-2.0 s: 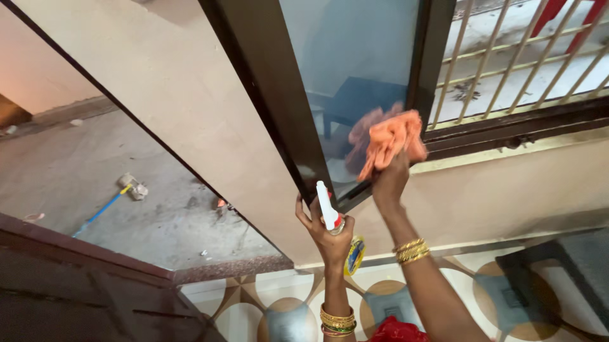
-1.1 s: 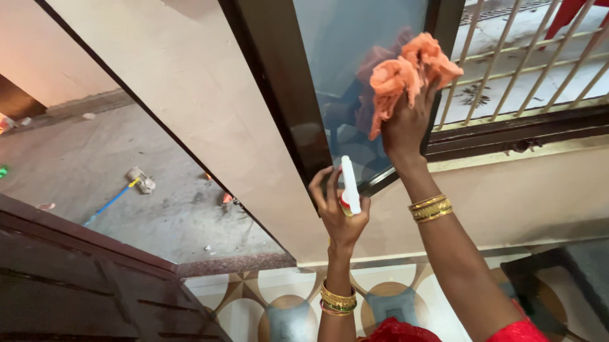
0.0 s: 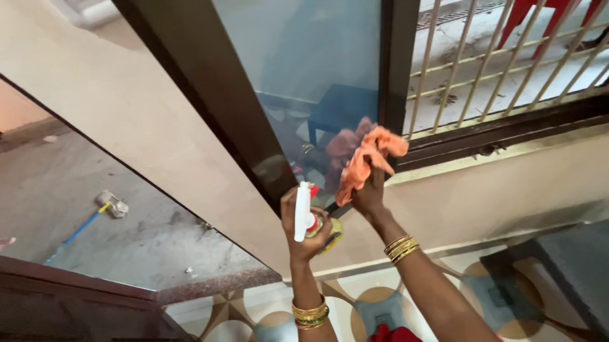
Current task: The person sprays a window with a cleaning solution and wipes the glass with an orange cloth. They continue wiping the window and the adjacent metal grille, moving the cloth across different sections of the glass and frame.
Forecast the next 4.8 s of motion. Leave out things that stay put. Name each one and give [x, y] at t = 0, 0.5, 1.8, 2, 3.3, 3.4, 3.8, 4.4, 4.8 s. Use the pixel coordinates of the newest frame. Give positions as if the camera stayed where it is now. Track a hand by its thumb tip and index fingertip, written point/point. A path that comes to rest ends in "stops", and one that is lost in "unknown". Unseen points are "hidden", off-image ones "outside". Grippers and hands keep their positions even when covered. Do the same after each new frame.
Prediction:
orange cloth: [371, 157] [370, 124] [338, 129] [339, 83] [311, 122] [323, 147] [346, 185] [298, 143] [306, 106]
yellow spray bottle with white and red nozzle: [312, 224] [316, 221] [312, 221] [315, 221] [315, 240] [312, 240] [312, 236] [314, 233] [322, 229]
left hand: [327, 216]/[308, 186] [330, 217]/[312, 182] [321, 214]/[312, 188] [324, 213]/[309, 185] [324, 232]/[307, 208] [324, 231]/[303, 206] [324, 225]/[302, 200] [320, 223]/[297, 202] [327, 217]/[304, 197]
right hand: [344, 173]/[352, 159] [336, 152]/[343, 131] [320, 157]/[329, 122] [314, 120]/[319, 94] [288, 159]/[296, 125] [296, 181]/[299, 156] [318, 215]/[332, 183] [291, 180]/[289, 156] [298, 137]/[297, 106]

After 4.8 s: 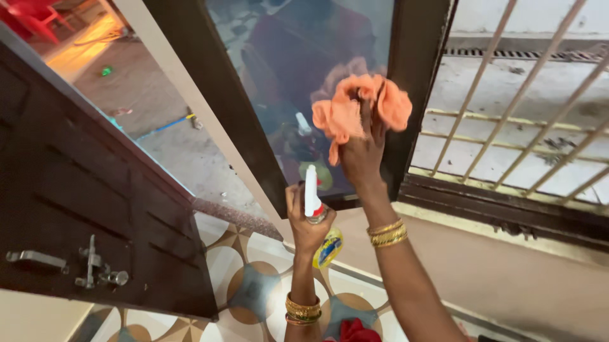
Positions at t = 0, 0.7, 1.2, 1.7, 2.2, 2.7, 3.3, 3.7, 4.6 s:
orange cloth: [360, 106] [349, 184] [335, 108] [381, 180] [374, 176] [350, 146] [328, 163] [372, 177] [369, 190]
yellow spray bottle with white and red nozzle: [317, 214] [303, 223] [298, 223] [334, 183] [332, 178] [298, 193] [291, 216] [314, 214] [309, 209]
left hand: [327, 208]/[315, 181] [319, 213]/[294, 190] [311, 214]/[289, 185] [348, 182]/[329, 151] [341, 176]/[322, 151] [313, 185]/[284, 158] [302, 203]/[272, 180] [327, 204]/[303, 180] [318, 197]/[297, 172]
right hand: [341, 130]/[350, 103] [322, 196]/[334, 172] [304, 144]/[316, 112] [336, 197]/[349, 172] [335, 195]/[346, 170] [306, 172]/[311, 144] [312, 187]/[305, 165] [359, 191]/[352, 172] [348, 201]/[364, 179]

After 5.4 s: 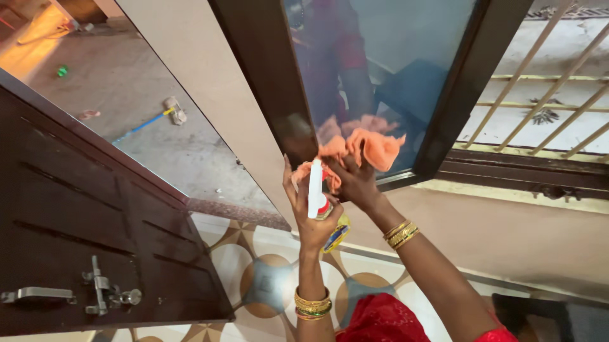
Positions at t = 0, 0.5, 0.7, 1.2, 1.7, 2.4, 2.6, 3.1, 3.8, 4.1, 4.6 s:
orange cloth: [357, 152] [382, 135] [387, 46] [392, 148] [392, 125] [383, 164] [383, 169] [356, 62] [369, 160] [396, 40] [391, 150]
yellow spray bottle with white and red nozzle: [322, 209] [338, 203] [349, 201] [356, 199] [350, 196] [346, 201] [346, 201] [330, 206] [340, 198] [346, 192] [352, 200]
left hand: [335, 201]/[316, 165] [349, 190]/[320, 166] [356, 189]/[331, 162] [366, 192]/[348, 165] [363, 189]/[343, 161] [357, 195]/[336, 169] [360, 191]/[338, 167] [344, 198]/[324, 167] [353, 184]/[332, 161] [359, 186]/[339, 156] [364, 194]/[347, 164]
right hand: [327, 179]/[327, 159] [359, 160]/[354, 138] [362, 88]/[370, 45] [363, 155]/[378, 134] [360, 137]/[383, 113] [362, 169]/[382, 148] [355, 179]/[377, 159] [331, 97]/[326, 76] [364, 177]/[346, 165] [370, 80]/[368, 46] [361, 164]/[373, 143]

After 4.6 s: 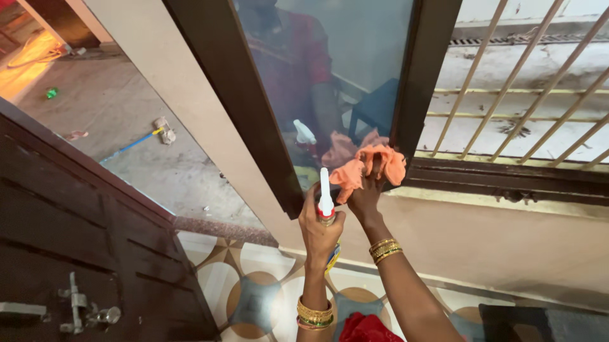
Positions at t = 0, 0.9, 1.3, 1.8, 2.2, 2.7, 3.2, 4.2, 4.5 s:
orange cloth: [369, 166] [319, 119] [341, 183] [320, 58] [336, 162] [315, 157] [336, 109] [307, 56] [274, 105]
yellow spray bottle with white and red nozzle: [326, 216] [295, 219] [300, 222] [298, 223] [295, 227] [301, 227] [310, 222] [300, 226] [292, 227]
left hand: [339, 210]/[322, 181] [306, 214]/[287, 186] [315, 213]/[293, 189] [312, 219]/[291, 190] [306, 219]/[284, 193] [314, 209]/[286, 194] [321, 214]/[297, 190] [312, 218]/[286, 194] [304, 218]/[277, 195]
right hand: [341, 180]/[352, 159] [301, 145]/[293, 121] [328, 206]/[322, 188] [301, 89]/[284, 69] [321, 188]/[311, 176] [312, 183]/[287, 167] [313, 133]/[327, 99] [278, 94]/[281, 49] [265, 133]/[240, 109]

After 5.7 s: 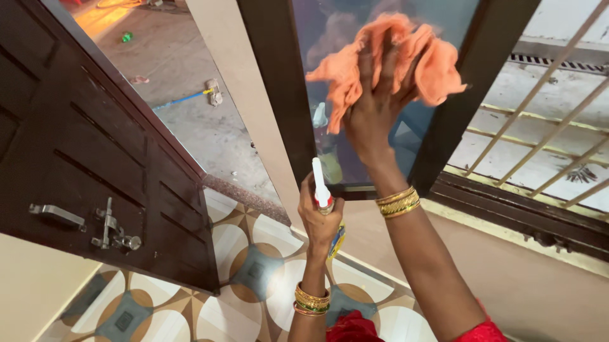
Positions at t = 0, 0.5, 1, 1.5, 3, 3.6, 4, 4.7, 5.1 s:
orange cloth: [388, 65] [350, 162] [387, 145] [401, 86] [350, 176] [365, 125] [371, 113] [362, 183] [361, 165]
yellow spray bottle with white and red nozzle: [324, 204] [318, 206] [332, 214] [339, 211] [308, 202] [322, 201] [325, 193] [330, 197] [330, 201]
left hand: [337, 197]/[317, 171] [330, 200]/[308, 174] [343, 207]/[325, 180] [350, 205]/[332, 177] [321, 199]/[308, 169] [333, 198]/[326, 166] [336, 190]/[326, 158] [343, 193]/[328, 163] [346, 193]/[328, 167]
right hand: [339, 85]/[364, 50] [328, 179]/[328, 159] [372, 156]/[371, 133] [358, 103]/[386, 68] [321, 183]/[350, 172] [345, 146]/[349, 122] [337, 129]/[346, 106] [339, 196]/[351, 179] [355, 182]/[360, 166]

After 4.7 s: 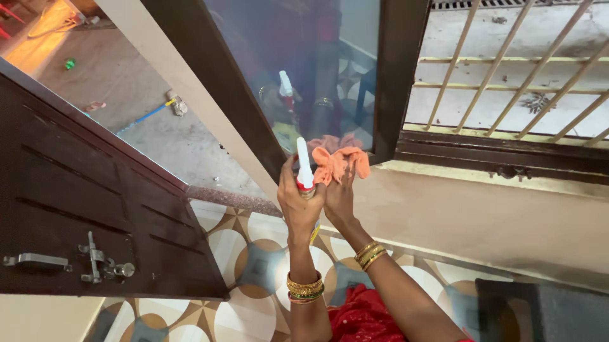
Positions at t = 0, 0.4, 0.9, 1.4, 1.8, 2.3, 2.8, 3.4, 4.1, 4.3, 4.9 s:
orange cloth: [340, 163] [334, 145] [338, 42] [353, 147] [355, 111] [305, 72] [323, 161] [336, 17] [349, 149] [349, 146] [341, 70]
yellow spray bottle with white and red nozzle: [306, 188] [307, 192] [318, 188] [318, 191] [309, 199] [298, 202] [296, 207] [323, 193] stops
left hand: [319, 181]/[297, 153] [323, 181]/[297, 158] [330, 185]/[307, 158] [329, 185]/[309, 159] [320, 193]/[298, 165] [305, 195]/[281, 170] [305, 198]/[279, 174] [336, 185]/[308, 160] [333, 184]/[309, 160] [335, 187]/[310, 163] [337, 187]/[313, 165]
right hand: [320, 182]/[328, 162] [332, 164]/[334, 147] [342, 72]/[341, 35] [338, 160]/[344, 141] [329, 131]/[348, 100] [301, 104]/[288, 84] [327, 179]/[304, 166] [331, 54]/[311, 19] [341, 167]/[338, 146] [345, 167]/[339, 143] [316, 102]/[326, 66]

